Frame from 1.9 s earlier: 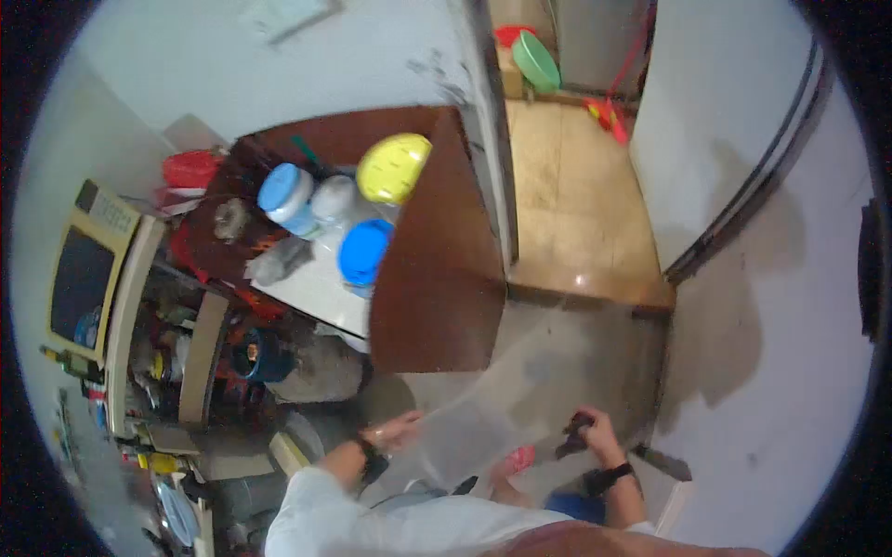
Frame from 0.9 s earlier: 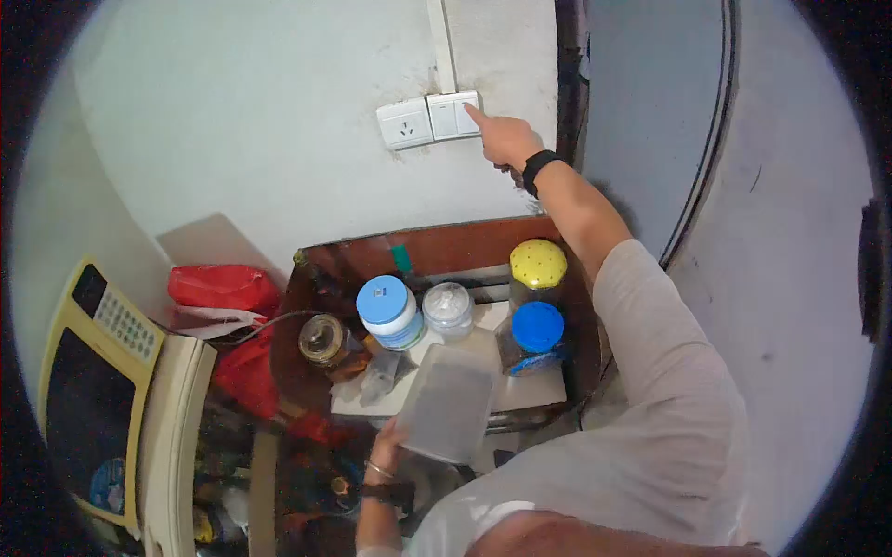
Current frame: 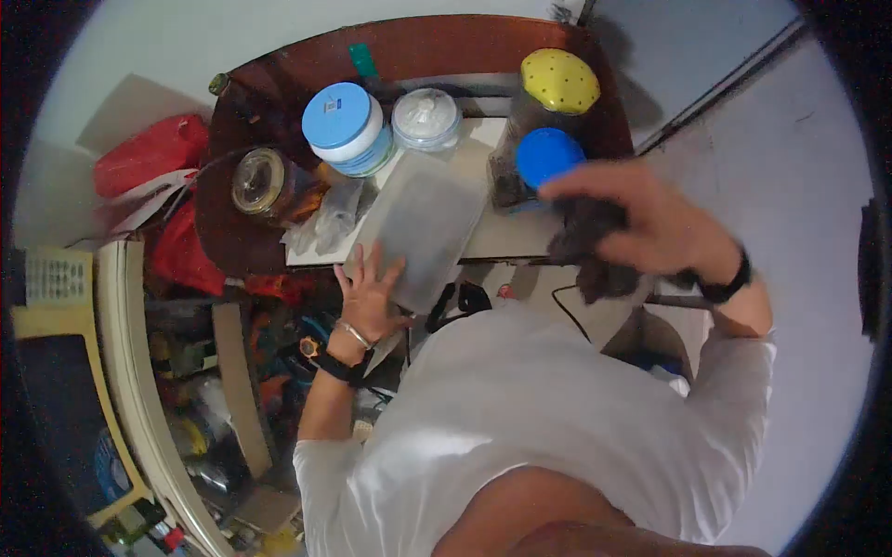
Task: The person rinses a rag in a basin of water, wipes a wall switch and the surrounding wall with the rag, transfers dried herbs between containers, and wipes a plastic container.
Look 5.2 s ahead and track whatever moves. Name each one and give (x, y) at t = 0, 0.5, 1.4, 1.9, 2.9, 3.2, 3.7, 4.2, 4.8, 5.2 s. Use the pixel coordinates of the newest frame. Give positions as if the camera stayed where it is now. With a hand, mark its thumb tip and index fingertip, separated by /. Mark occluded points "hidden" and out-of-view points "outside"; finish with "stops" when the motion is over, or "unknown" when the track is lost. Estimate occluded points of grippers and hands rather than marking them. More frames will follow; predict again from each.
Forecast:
translucent rectangular plastic box: (420, 234) (418, 233) (411, 224) (412, 224) (418, 212) (414, 203) (402, 207) (417, 197) (419, 221) (389, 219)
translucent rectangular box lid: (420, 231) (419, 230) (412, 221) (412, 221) (398, 223) (391, 217) (377, 222) (351, 235) (383, 210) (408, 178)
dark rag: (592, 248) (469, 260) (485, 255) (491, 242) stops
left hand: (404, 319)/(400, 260) (403, 313)/(412, 265) (418, 307)/(420, 262) (356, 273)/(344, 255) (371, 282)/(374, 262) (372, 285)/(372, 263) (375, 291)/(377, 269) (374, 283)/(378, 261) (384, 282)/(378, 255) (358, 298)/(347, 263)
right hand: (603, 246)/(556, 200) (470, 277)/(468, 248) (472, 248)/(475, 215) (439, 273)/(430, 234) (377, 301)/(357, 274) (379, 298)/(355, 274) (373, 287)/(367, 283) (370, 287)/(355, 278) (477, 212)/(472, 193) (507, 187)/(502, 166)

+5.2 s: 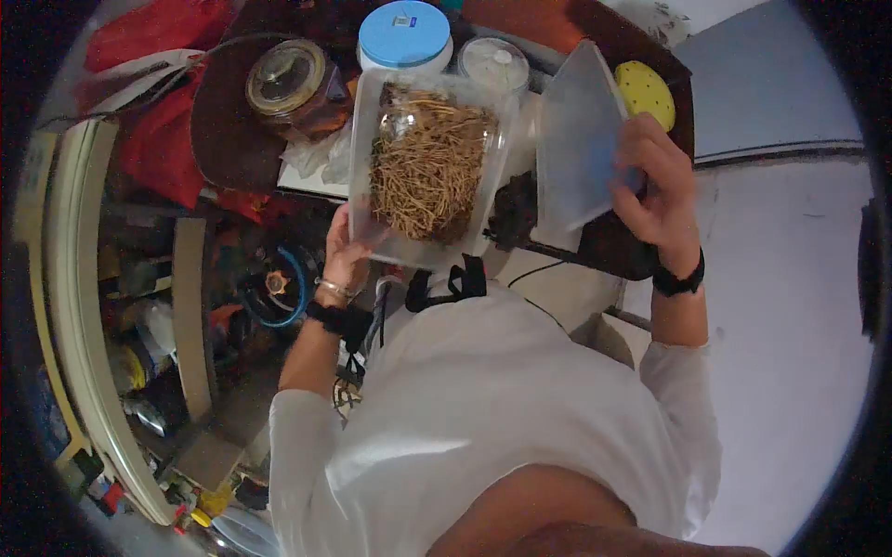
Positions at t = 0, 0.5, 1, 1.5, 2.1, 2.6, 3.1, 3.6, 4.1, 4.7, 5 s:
translucent rectangular plastic box: (428, 164) (434, 145) (518, 336) (466, 225) (439, 207) (424, 203) (414, 187) (428, 158) (438, 201) stops
translucent rectangular box lid: (580, 142) (556, 142) (567, 114) (576, 92) (560, 132) stops
clear plastic jar with blue label: (577, 172) (577, 172) (577, 172) (577, 172) (582, 177) (573, 156) (564, 144) (573, 117) (366, 123) (327, 180) (311, 170)
dark blue round screw lid: (613, 167) (613, 167) (613, 167) (613, 167) (614, 177) (606, 153) (592, 136) (649, 115) (456, 65) (328, 105) (355, 107)
left hand: (369, 243)/(362, 199) (347, 246)/(330, 185) (274, 508)/(237, 273) (301, 272)/(313, 215) (337, 266)/(342, 224) (327, 249)/(343, 220) (339, 212)/(342, 204) (397, 188)/(326, 135) (312, 183)/(324, 147) (245, 198)/(291, 151) (240, 225)/(270, 178)
right hand: (617, 185)/(623, 164) (553, 184)/(551, 160) (537, 214)/(531, 186) (492, 166)/(484, 135) (592, 192)/(599, 152) (589, 179)/(617, 123) (578, 157)/(605, 108) (639, 124)/(650, 69) (422, 50)/(442, 16) (395, 215)/(268, 47) (332, 152)/(339, 28)

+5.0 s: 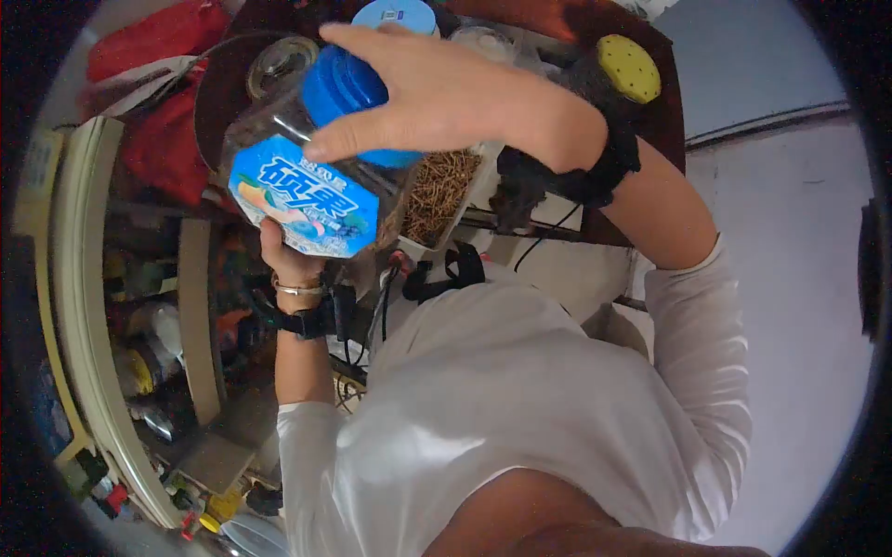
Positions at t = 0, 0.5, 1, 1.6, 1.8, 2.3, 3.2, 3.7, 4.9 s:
clear plastic jar with blue label: (318, 170) (377, 222) (346, 192) (334, 221) (421, 271) (399, 230) (322, 183) (350, 170) (386, 156)
dark blue round screw lid: (360, 106) (390, 203) (363, 145) (453, 70) (480, 52) (498, 76) (465, 98) (490, 268) (457, 324)
left hand: (248, 225)/(277, 179) (284, 196)/(330, 167) (275, 212)/(313, 177) (260, 208)/(306, 165) (261, 207)/(306, 164) (268, 197)/(314, 153) (267, 194)/(313, 146) (272, 190)/(319, 145) (305, 165)/(355, 130)
right hand: (338, 146)/(342, 30) (449, 247)/(301, 266) (381, 199)/(308, 65) (490, 172)/outside (501, 149)/outside (519, 147)/outside (495, 179)/(435, 30) (567, 331)/(382, 187) (489, 365)/(389, 230)

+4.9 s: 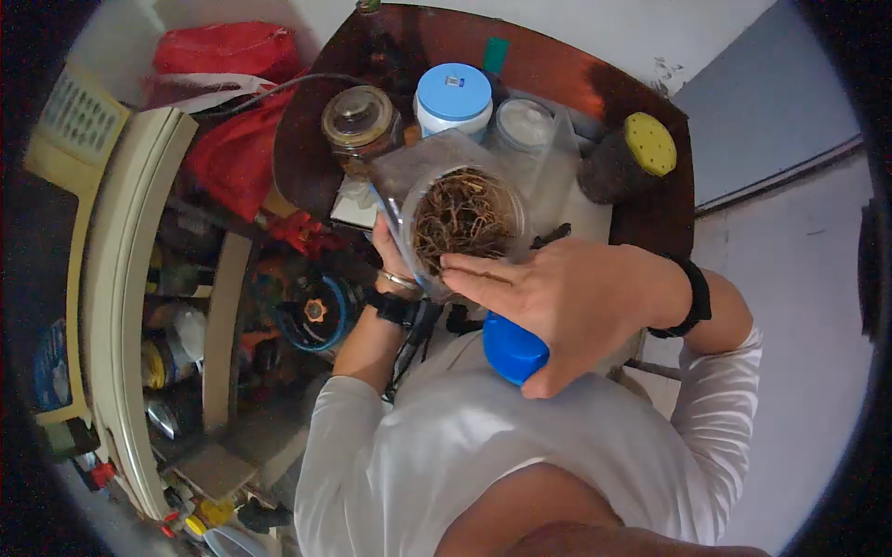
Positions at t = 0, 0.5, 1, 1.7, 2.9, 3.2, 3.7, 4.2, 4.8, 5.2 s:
clear plastic jar with blue label: (449, 212) (446, 206) (455, 210) (460, 213) (452, 209) (465, 212) (464, 198) (462, 195) (461, 200) (448, 273)
dark blue round screw lid: (519, 345) (507, 338) (541, 291) (555, 291) (575, 222) stops
small bunch of dried herb stems: hidden hidden hidden hidden hidden hidden (494, 173) (512, 147) (522, 156) (638, 348)
left hand: (377, 207)/(423, 184) (386, 201)/(439, 181) (383, 207)/(424, 187) (382, 203)/(410, 188) (379, 211)/(419, 192) (400, 205)/(433, 188) (390, 204)/(420, 187) (392, 196)/(426, 181) (389, 199)/(430, 182) (361, 229)/(406, 209)
right hand: (542, 378)/(471, 268) (526, 367)/(465, 258) (566, 325)/(491, 212) (593, 313)/(569, 263) (571, 201)/(581, 172) (501, 219)/(505, 196) (507, 176)/(505, 161) (520, 162)/(509, 145) (521, 172)/(520, 159) (660, 404)/(684, 363)

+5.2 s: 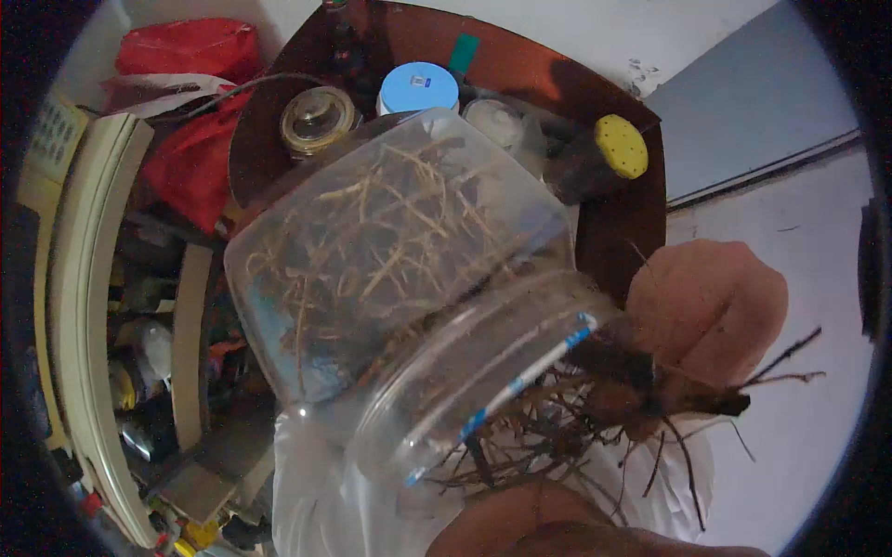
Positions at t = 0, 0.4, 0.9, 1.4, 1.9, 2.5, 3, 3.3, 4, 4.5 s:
clear plastic jar with blue label: (411, 285) (427, 236) (428, 210) (425, 209) (425, 203) (424, 200) (423, 194) (446, 170) (455, 161) (466, 155)
small bunch of dried herb stems: (620, 397) (590, 287) (469, 214) (459, 204) hidden hidden hidden hidden hidden hidden
left hand: (320, 242)/(366, 220) (328, 233)/(370, 212) (349, 207)/(396, 187) (354, 209)/(400, 191) (353, 208)/(403, 185) (350, 209)/(394, 188) (352, 208)/(394, 190) (373, 188)/(433, 183) (385, 183)/(458, 190) (379, 187)/(462, 205)
right hand: (641, 449)/(669, 417) (538, 332)/(569, 287) (491, 211)/(481, 199) (473, 193)/(466, 184) (484, 141)/(479, 138) (488, 123)/(484, 125) (521, 150)/(501, 121) (495, 131)/(482, 125) (464, 94)/(470, 107) (489, 84)/(487, 101)

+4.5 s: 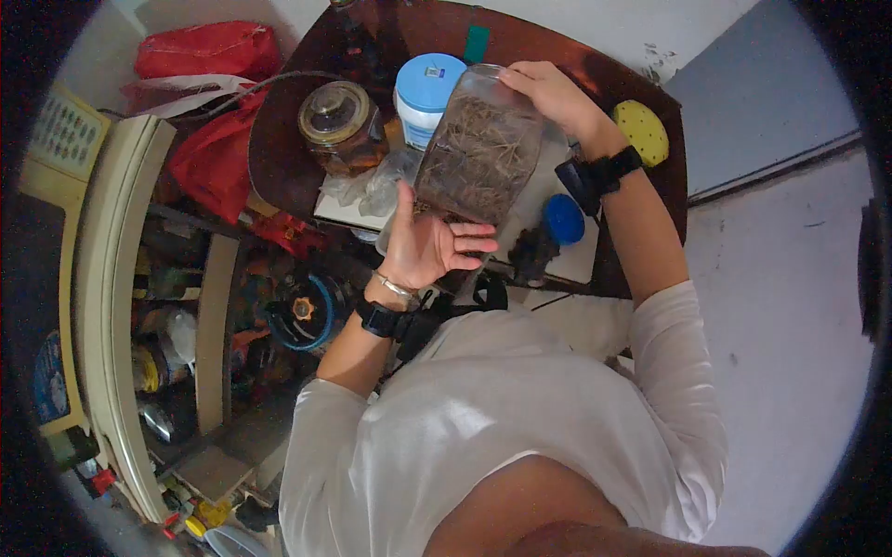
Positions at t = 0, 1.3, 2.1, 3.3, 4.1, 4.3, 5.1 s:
clear plastic jar with blue label: (479, 146) (496, 144) (318, 198) (449, 228) (481, 223) (496, 225) (530, 227)
dark blue round screw lid: (563, 219) (563, 219) (563, 219) (546, 210) (564, 219) (584, 227) (607, 217)
left hand: (393, 179)/(477, 196) (389, 195)/(449, 205) (310, 226)/(344, 201) (391, 229)/(414, 212) (438, 236)/(417, 192) (444, 219)/(462, 209) (505, 282)/(465, 189)
right hand: (499, 74)/(499, 92) (533, 86)/(514, 88) (548, 165)/(559, 127) (532, 270)/(533, 169) (568, 223)/(563, 172) (572, 279)/(587, 170) (616, 219)/(590, 187)

